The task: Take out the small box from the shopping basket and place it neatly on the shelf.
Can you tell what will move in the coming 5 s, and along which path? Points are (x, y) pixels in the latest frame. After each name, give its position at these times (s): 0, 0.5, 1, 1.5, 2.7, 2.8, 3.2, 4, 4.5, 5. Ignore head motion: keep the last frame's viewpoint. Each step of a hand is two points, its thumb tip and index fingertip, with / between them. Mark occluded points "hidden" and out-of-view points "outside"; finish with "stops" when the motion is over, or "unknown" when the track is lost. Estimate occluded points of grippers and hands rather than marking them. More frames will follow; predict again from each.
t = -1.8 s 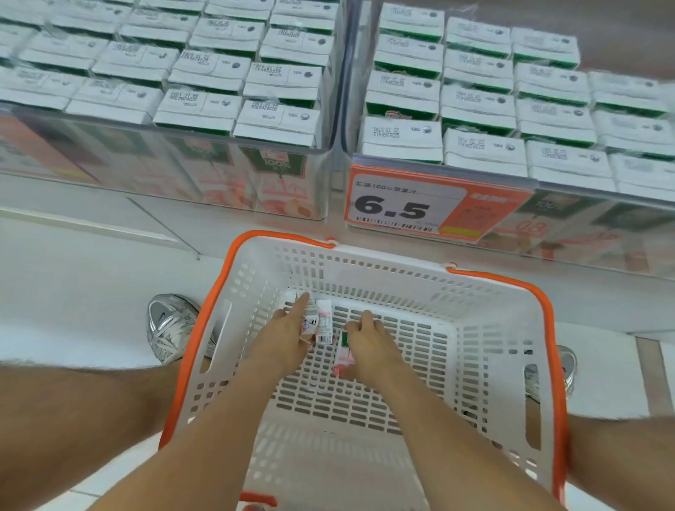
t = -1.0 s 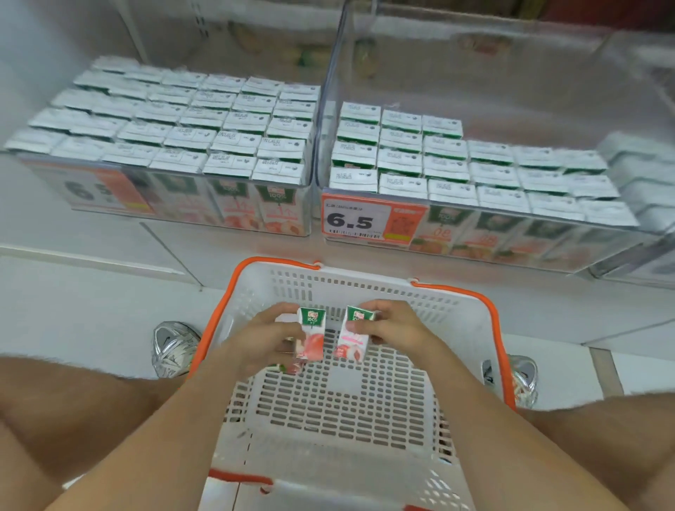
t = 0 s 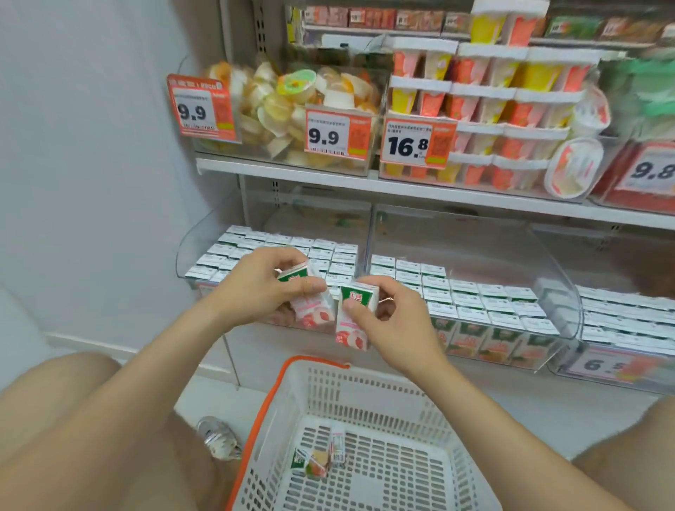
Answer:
small peach juice carton: (308, 296) (250, 216) (247, 220) stops
small peach juice carton: (356, 315) (301, 219) (277, 213) (264, 228) stops
small peach juice carton: (337, 447) (337, 447) (337, 447) (337, 447) (337, 447) (340, 446) (349, 444) (370, 434) (349, 365) (345, 291)
small orange juice carton: (310, 461) (310, 461) (310, 461) (310, 461) (310, 461) (318, 455) (320, 467) (328, 431) (314, 356) (288, 254)
left hand: (326, 281)/(311, 282) (226, 224)/(242, 208) (232, 224)/(251, 218) (246, 242)/(251, 244) (291, 446)/(301, 441) (298, 451)/(306, 435) (291, 475)/(304, 444) (326, 424)/(323, 414) (325, 351)/(339, 346) (311, 262)/(277, 240)
right hand: (344, 301)/(355, 283) (307, 232)/(305, 216) (273, 219)/(279, 208) (280, 228)/(271, 216) (357, 445)/(337, 430) (353, 453)/(331, 437) (352, 449)/(358, 439) (368, 451)/(366, 411) (319, 381)/(338, 356) (341, 259)/(339, 264)

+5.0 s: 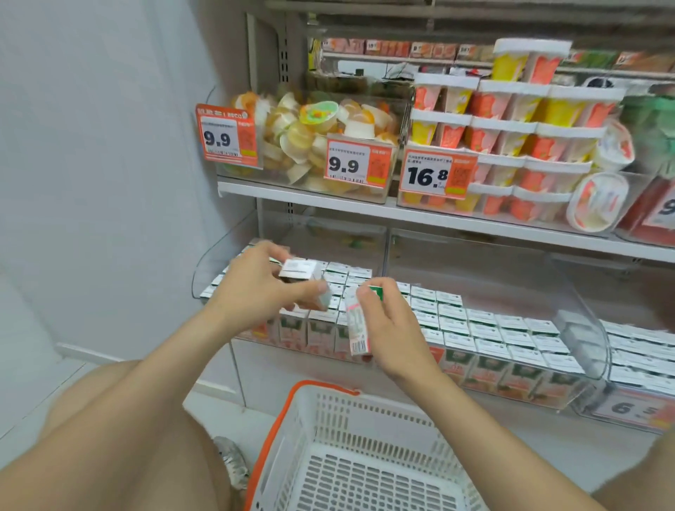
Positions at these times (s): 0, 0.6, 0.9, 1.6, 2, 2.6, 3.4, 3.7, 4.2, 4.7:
small peach juice carton: (362, 321) (311, 232) (308, 239) (301, 253) stops
small orange juice carton: (306, 282) (260, 257) (264, 257) (389, 276) (484, 277) (474, 304) stops
left hand: (329, 291)/(295, 267) (272, 268)/(246, 244) (263, 267)/(252, 243) (385, 275)/(385, 258) (426, 294)/(431, 291) (454, 318)/(446, 305) (509, 357)/(483, 317) (511, 356)/(480, 310) (482, 359)/(448, 293) (468, 360)/(423, 292)
right hand: (359, 289)/(357, 294) (310, 236)/(320, 227) (301, 253)/(304, 251) (395, 250)/(385, 248) (487, 269)/(489, 258) (499, 307)/(476, 283) (503, 315)/(500, 313) (495, 315)/(496, 321) (466, 324)/(471, 285) (422, 301)/(434, 293)

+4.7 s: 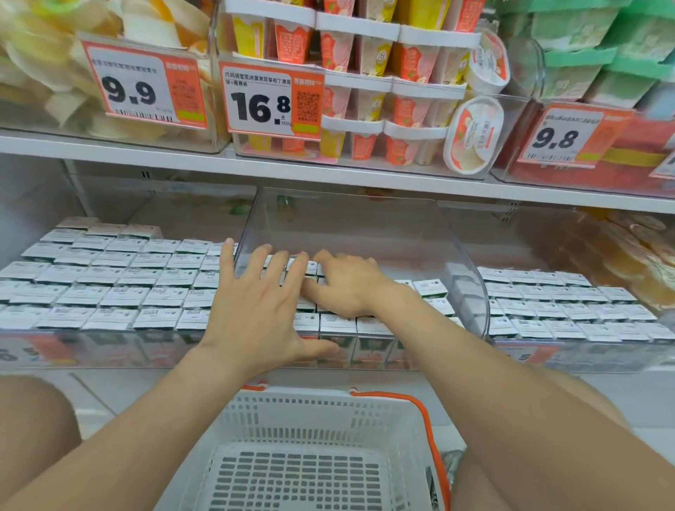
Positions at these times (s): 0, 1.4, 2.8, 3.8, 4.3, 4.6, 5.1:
clear plastic bin of juice cartons: (361, 295) (361, 295) (361, 295) (355, 301) (353, 271) stops
left hand: (343, 346)/(296, 266) (306, 352)/(242, 234) (384, 334)/(362, 277) (335, 340)/(322, 334) (333, 290)/(323, 292) (338, 302)/(327, 297) (346, 321)/(347, 300)
right hand: (296, 277)/(319, 262) (259, 276)/(277, 241) (379, 291)/(398, 291) (410, 351)/(400, 335) (400, 314)/(389, 295) (391, 309)/(392, 293) (376, 262)/(402, 265)

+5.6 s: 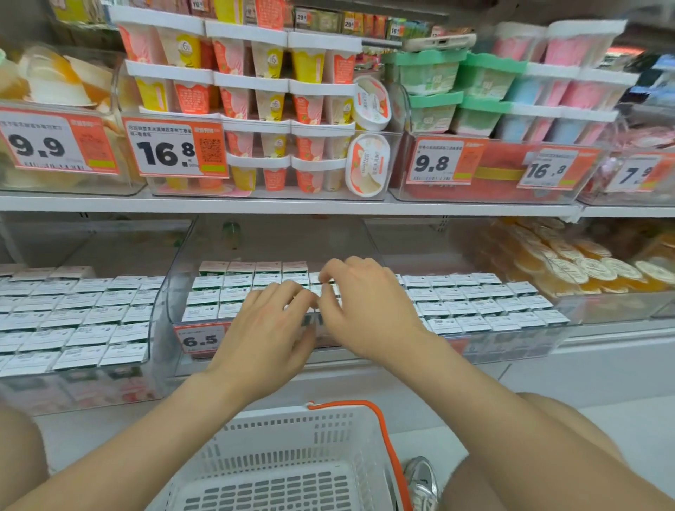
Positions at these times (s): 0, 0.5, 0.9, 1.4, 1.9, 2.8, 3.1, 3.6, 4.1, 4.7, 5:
clear plastic bin of juice cartons: (469, 300) (469, 300) (458, 307) (436, 286) (440, 295) stops
left hand: (307, 330)/(311, 313) (463, 346)/(442, 334) (412, 359)/(426, 341) (395, 321)/(412, 305) (428, 321)/(411, 280) (397, 315)/(361, 249) (406, 288)/(397, 265) (452, 294)/(419, 281) (458, 298)/(420, 282) stops
right hand: (328, 284)/(326, 280) (505, 339)/(487, 320) (496, 344)/(497, 327) (486, 307)/(479, 300) (472, 300)/(463, 286) (383, 267)/(377, 255) (461, 253)/(452, 254) (437, 262)/(430, 262) (477, 257)/(475, 246) (470, 264)/(483, 251) (466, 265)/(482, 252)

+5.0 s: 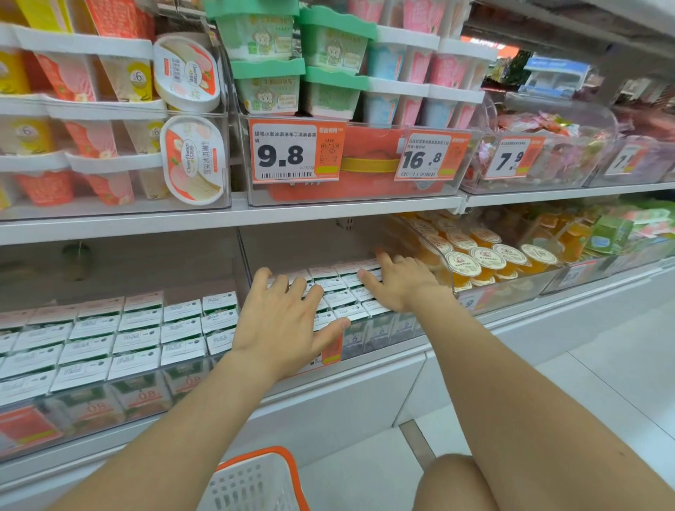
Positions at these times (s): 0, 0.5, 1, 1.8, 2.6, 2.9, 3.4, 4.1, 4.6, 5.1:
left hand: (346, 317)/(307, 302) (333, 333)/(296, 310) (251, 320)/(249, 308) outside outside outside outside outside outside outside
right hand: (363, 270)/(382, 252) (318, 284)/(317, 264) (277, 285)/(272, 277) outside outside outside outside outside outside outside

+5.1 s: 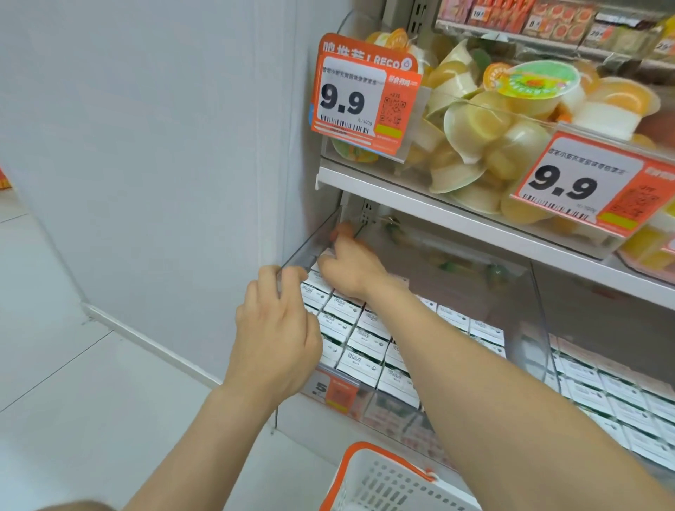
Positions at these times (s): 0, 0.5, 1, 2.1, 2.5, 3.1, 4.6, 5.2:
clear plastic bin of juice cartons: (395, 342) (395, 342) (400, 345) (409, 313) stops
left hand: (299, 315)/(304, 284) (330, 322)/(339, 310) (396, 411)/(366, 386) (386, 332)/(381, 333) (407, 377)/(427, 327) (560, 380)/(555, 344) (604, 466)/(561, 361) (613, 461)/(587, 321)
right hand: (327, 258)/(338, 240) (370, 291)/(388, 278) (417, 374)/(412, 349) (431, 358)/(441, 356) (464, 389)/(459, 367) outside/(655, 464) (541, 335)/(530, 321) (599, 367)/(586, 319)

